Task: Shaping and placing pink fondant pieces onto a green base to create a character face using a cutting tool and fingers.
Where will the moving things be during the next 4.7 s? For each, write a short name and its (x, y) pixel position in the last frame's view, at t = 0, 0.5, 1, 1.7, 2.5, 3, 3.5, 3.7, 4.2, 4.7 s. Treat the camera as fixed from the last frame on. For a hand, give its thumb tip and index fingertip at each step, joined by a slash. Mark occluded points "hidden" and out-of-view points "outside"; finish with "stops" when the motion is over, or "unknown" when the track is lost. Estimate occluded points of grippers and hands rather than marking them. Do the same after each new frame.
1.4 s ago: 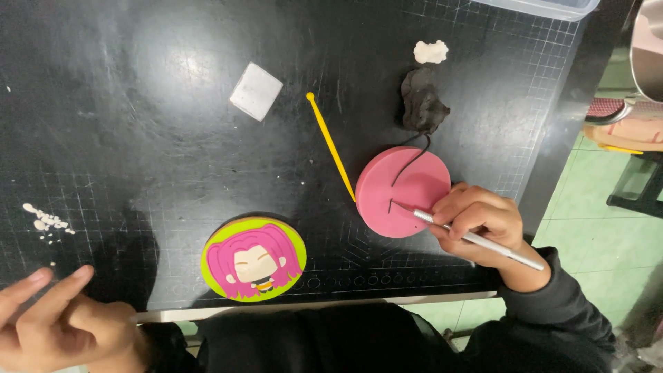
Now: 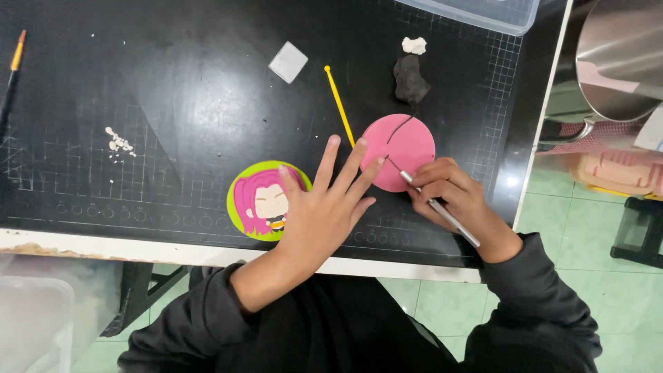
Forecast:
silver craft knife: (435, 204) (482, 202) (441, 198) (383, 211) stops
short black fondant strip: (385, 159) (383, 159) (384, 159) (383, 159) (384, 153) (386, 161) (395, 175) (386, 166) (387, 166) (379, 169)
left hand: (373, 198)/(384, 155) (376, 200)/(379, 159) (291, 200)/(290, 171) (149, 196)/(153, 176) (149, 204)/(147, 179) (147, 205)/(147, 180) (146, 205)/(147, 180) (146, 206)/(147, 180) (146, 207)/(147, 180) (171, 216)/(180, 195)
right hand: (409, 190)/(419, 200) (455, 166)/(462, 175) (457, 187)/(436, 172) (408, 191)/(387, 160) (391, 187)/(386, 156) (395, 188)/(387, 157) (403, 208)/(399, 179) (380, 195)/(382, 157) (393, 171)/(391, 168) (383, 169)/(380, 173)

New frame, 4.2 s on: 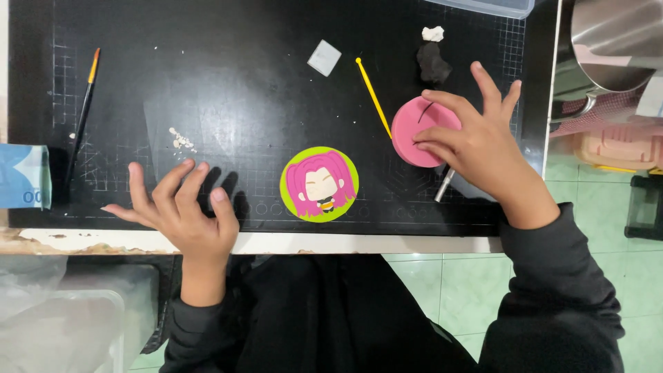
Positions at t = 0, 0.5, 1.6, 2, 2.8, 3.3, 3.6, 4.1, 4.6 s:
short black fondant strip: (415, 143) (409, 145) hidden hidden (328, 186) stops
left hand: (212, 190)/(206, 169) (236, 196)/(239, 179) (268, 200)/(289, 192) (288, 202)/(304, 200) (312, 202)/(322, 188) (313, 200)/(326, 191) (315, 199)/(329, 184) (315, 200)/(327, 187) (311, 203)/(324, 185)
right hand: (425, 144)/(422, 141) (416, 141)/(413, 145) (331, 185)/(336, 180) (327, 180)/(336, 181) (328, 181)/(336, 182) (348, 172)/(343, 176) (346, 173)/(343, 179) stops

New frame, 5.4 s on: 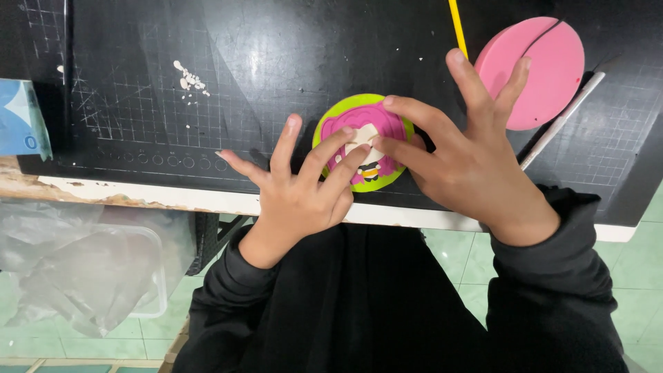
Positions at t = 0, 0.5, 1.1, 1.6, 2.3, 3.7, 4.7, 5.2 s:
left hand: (344, 170)/(364, 145) (352, 166)/(371, 139) (359, 168)/(372, 140) (356, 164)/(374, 139) (351, 168)/(371, 141) (348, 167)/(369, 142) (355, 165)/(376, 136) (348, 173)/(376, 138)
right hand: (401, 127)/(389, 142) (398, 126)/(393, 139) (407, 123)/(401, 142) (401, 125)/(395, 138) (420, 120)/(399, 145) (404, 120)/(400, 138) (396, 124)/(397, 143) (582, 114)/(518, 103)

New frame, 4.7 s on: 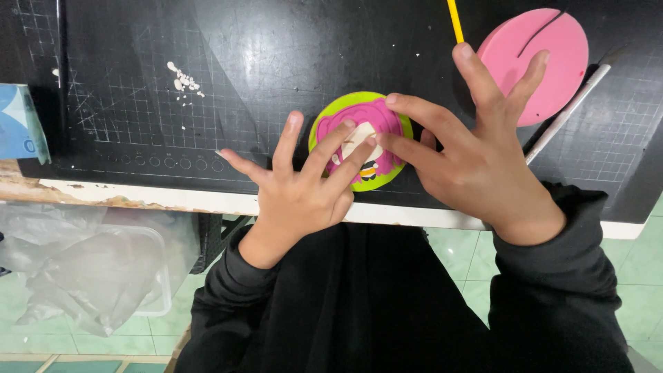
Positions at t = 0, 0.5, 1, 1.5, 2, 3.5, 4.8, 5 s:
long black fondant strand: (540, 30) (540, 30) (540, 30) (536, 41) (532, 81) (523, 49) (515, 60) (512, 61)
left hand: (351, 164)/(372, 134) (344, 172)/(371, 137) (282, 173)/(303, 140) (276, 168)/(300, 139) (275, 167)/(301, 146) (273, 173)/(297, 153) (274, 171)/(297, 146) (271, 172)/(296, 146)
right hand: (392, 122)/(393, 141) (583, 109)/(516, 99) (568, 80)/(573, 27) (556, 35)/(550, 35) (553, 84)/(545, 69) (483, 150)/(496, 81) (554, 45)/(551, 22) (556, 35)/(557, 36)

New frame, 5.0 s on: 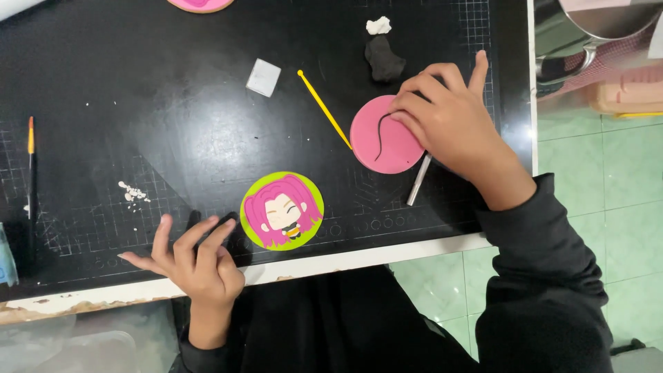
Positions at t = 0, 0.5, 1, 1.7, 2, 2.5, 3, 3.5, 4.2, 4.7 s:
silver craft knife: (425, 166) (425, 166) (425, 166) (425, 166) (435, 153) (512, 228) (449, 197) (442, 181) (424, 167) (420, 161)
long black fondant strand: (379, 130) (396, 139) (402, 138) stops
left hand: (212, 250)/(231, 224) (209, 253)/(229, 232) (207, 268)/(226, 254) (200, 272)/(224, 262) (204, 273)/(229, 262) (198, 268)/(227, 260) stops
right hand: (395, 110)/(398, 110) (428, 122)/(416, 121) (390, 187)/(389, 139) (430, 152)/(406, 143) (460, 154)/(426, 158) (491, 213)/(521, 221) (461, 220)/(430, 184) (439, 184)/(418, 177) (411, 171)/(407, 167) (407, 172)/(404, 165)

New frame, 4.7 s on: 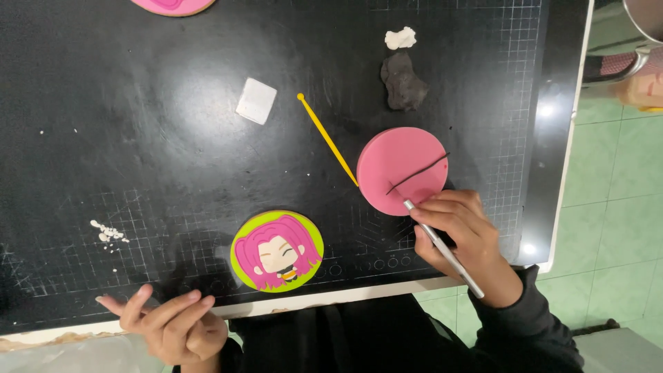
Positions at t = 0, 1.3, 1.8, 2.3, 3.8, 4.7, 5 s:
silver craft knife: (436, 239) outside outside stops
long black fondant strand: (418, 172) (418, 172) (418, 172) hidden (395, 210) (383, 235) (378, 246)
tiny black fondant piece: hidden (384, 191) (384, 191) (385, 193) hidden hidden (381, 172)
left hand: (183, 316)/(214, 304) (176, 341)/(217, 315) stops
right hand: (416, 220)/(414, 213) (455, 239)/(454, 229) (426, 213)/(421, 208) (384, 206)/(384, 201) (408, 175)/(413, 155) (408, 205)/(388, 182) (405, 219)/(385, 172)

